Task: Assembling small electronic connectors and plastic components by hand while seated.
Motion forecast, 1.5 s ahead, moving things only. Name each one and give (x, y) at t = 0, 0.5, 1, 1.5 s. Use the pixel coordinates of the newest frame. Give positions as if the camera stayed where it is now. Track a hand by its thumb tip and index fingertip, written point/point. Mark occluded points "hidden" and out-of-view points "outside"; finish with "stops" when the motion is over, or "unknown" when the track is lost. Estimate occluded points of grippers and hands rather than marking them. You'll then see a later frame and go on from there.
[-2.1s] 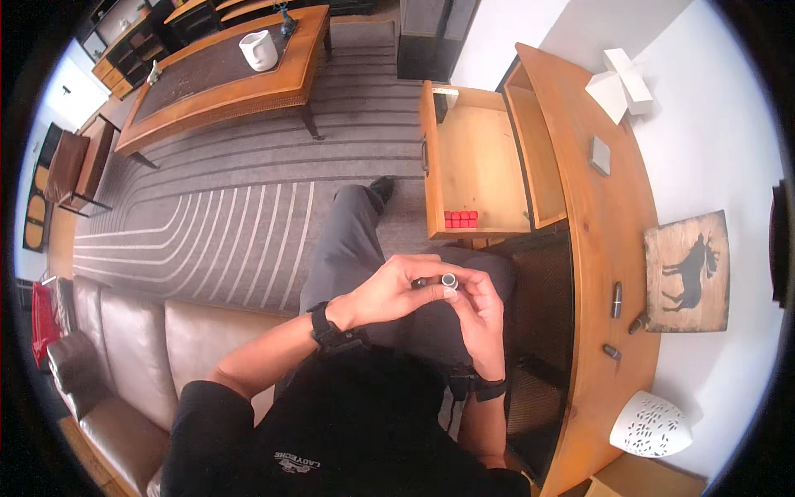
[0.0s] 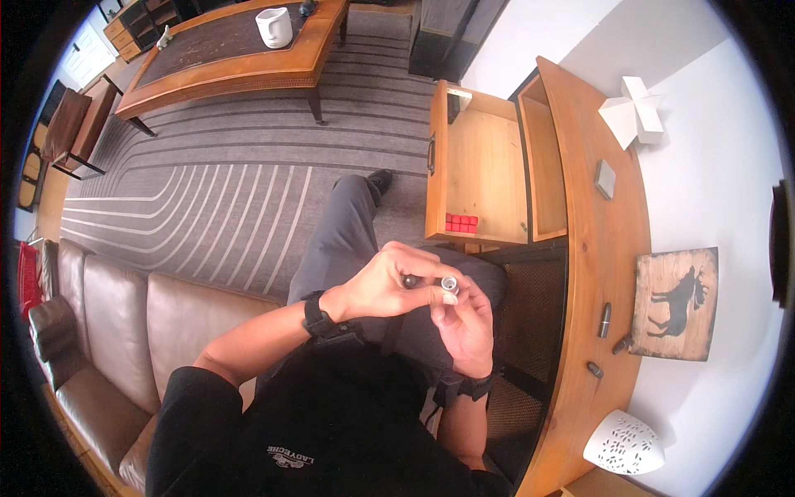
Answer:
black and silver lipstick-like tube: (448, 286) (445, 283) (443, 268) (429, 283)
small black tube cap: (410, 282) (408, 277) (404, 224) (421, 254)
left hand: (448, 297)/(463, 283) (446, 295)/(459, 283) (418, 219)/(442, 225) (434, 253)/(455, 269)
right hand: (464, 294)/(445, 289) (461, 294)/(455, 281) (452, 281)/(449, 276) (437, 285)/(433, 275)

